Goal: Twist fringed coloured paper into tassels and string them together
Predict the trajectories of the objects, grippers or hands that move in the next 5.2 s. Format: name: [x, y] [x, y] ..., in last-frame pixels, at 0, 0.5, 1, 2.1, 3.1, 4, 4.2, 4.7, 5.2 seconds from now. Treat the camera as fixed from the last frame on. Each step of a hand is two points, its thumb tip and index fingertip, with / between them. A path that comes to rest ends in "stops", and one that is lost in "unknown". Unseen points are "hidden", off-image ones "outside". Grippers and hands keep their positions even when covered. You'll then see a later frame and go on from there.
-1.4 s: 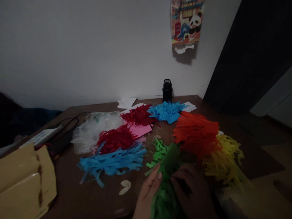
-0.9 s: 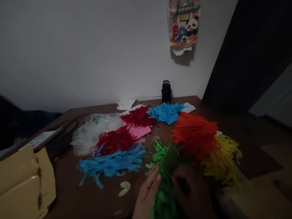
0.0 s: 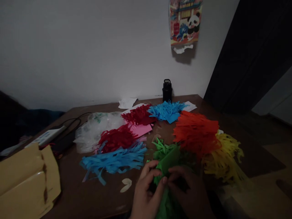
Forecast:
green fringed paper stack: [168, 170] [168, 173] [169, 172] [169, 173] [168, 169] [149, 112] [145, 99] [178, 109] [176, 114]
green fringed paper sheet: hidden hidden hidden hidden hidden [214, 169] [212, 169] [206, 171] [197, 173]
left hand: [163, 177]/[164, 180] [163, 177]/[167, 183] [165, 177]/[169, 182] [165, 179]/[168, 181] [162, 185]/[167, 186] unknown
right hand: [170, 181]/[167, 173] [172, 178]/[171, 184] [170, 181]/[172, 184] [176, 178]/[175, 183] [181, 163]/[171, 157] [244, 162]/[237, 157] unknown

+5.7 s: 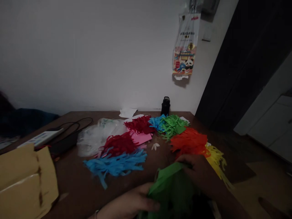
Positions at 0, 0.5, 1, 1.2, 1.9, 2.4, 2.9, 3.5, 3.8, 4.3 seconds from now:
green fringed paper sheet: [172, 189] [149, 200] [160, 164] [147, 178] [142, 189] [143, 186] [142, 188] [141, 189] [141, 189] [143, 181]
left hand: [159, 212]/[170, 192] [138, 192]/[147, 170] [128, 165]/[139, 153] [111, 174]/[127, 164] [127, 212]/[137, 200] [129, 213]/[137, 204] [130, 205]/[131, 212] [131, 207]/[128, 214] [131, 207]/[128, 213] outside/[149, 192]
right hand: [181, 168]/[171, 166] [158, 183]/[151, 187] [178, 166]/[172, 160] [163, 186]/[155, 183] [158, 202]/[149, 200] [156, 198]/[150, 204] [153, 203]/[150, 198] [152, 205]/[148, 204] [152, 202]/[148, 203] [152, 206]/[145, 204]

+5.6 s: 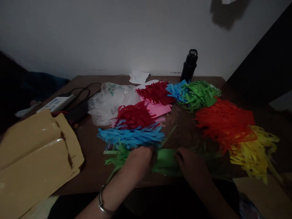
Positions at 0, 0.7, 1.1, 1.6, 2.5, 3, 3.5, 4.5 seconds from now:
green fringed paper sheet: [165, 161] [164, 163] [167, 156] [164, 165] [162, 162] [153, 167] [163, 170] [164, 170]
left hand: [153, 154]/[152, 158] [151, 156]/[151, 158] [158, 171]/[166, 169] [152, 171]/[159, 169] [149, 158]/[149, 158] [130, 163]/[139, 156] [156, 172]/[160, 170] [151, 165]/[153, 165]
right hand: [178, 154]/[177, 156] [176, 166]/[172, 169] [174, 168]/[170, 171] [175, 167]/[169, 167] [173, 161]/[168, 163] [167, 168]/[164, 174] [169, 172]/[168, 175] [180, 158]/[178, 162]

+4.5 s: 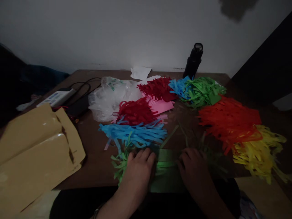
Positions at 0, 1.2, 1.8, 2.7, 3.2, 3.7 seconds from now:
green fringed paper sheet: [166, 167] [166, 169] [166, 170] [178, 163] [187, 157] [191, 176]
left hand: [152, 162]/[154, 162] [154, 163]/[155, 166] [160, 164]/[159, 169] [162, 179]/[170, 162] [164, 168]/[169, 153] [182, 195]/[193, 195]
right hand: [182, 155]/[180, 160] [181, 161]/[177, 165] [176, 163]/[171, 166] [206, 135]/[203, 133] unknown

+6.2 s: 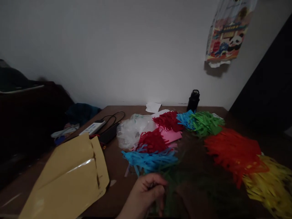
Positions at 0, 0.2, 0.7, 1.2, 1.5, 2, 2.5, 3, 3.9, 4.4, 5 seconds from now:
green fringed paper sheet: [176, 181] [178, 181] [181, 184] [182, 183] [181, 186] [177, 187] [171, 186] [184, 194] [185, 189] [190, 189] [189, 184]
left hand: [163, 187]/[166, 188] [167, 191]/[169, 193] [172, 203]/[174, 209] [174, 208]/[177, 212] [172, 205]/[171, 214] [160, 202]/[163, 212] unknown
right hand: [174, 202]/[173, 188] [171, 204]/[171, 193] [182, 207]/[175, 209] [184, 208]/[179, 211] [182, 210]/[181, 216] [180, 206]/[176, 211] [195, 211]/[187, 198] [213, 218]/[198, 210] [196, 188]/[193, 187] [217, 187]/[217, 176] [202, 185]/[194, 180]

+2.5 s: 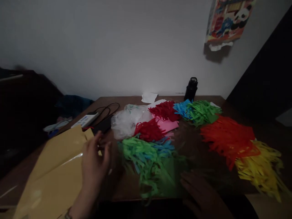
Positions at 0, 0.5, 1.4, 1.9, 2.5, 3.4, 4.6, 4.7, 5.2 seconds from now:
green fringed paper sheet: [166, 172] [179, 178] [180, 174] [185, 173] [184, 169] [182, 175] [181, 179] stops
right hand: [188, 193]/[181, 182] [205, 197]/[192, 191] [191, 172]/[187, 172] [210, 171]/[210, 161] [196, 170]/[189, 165] [196, 180]/[190, 183] [189, 182]/[185, 187] [192, 182]/[189, 187] [196, 175]/[193, 179]

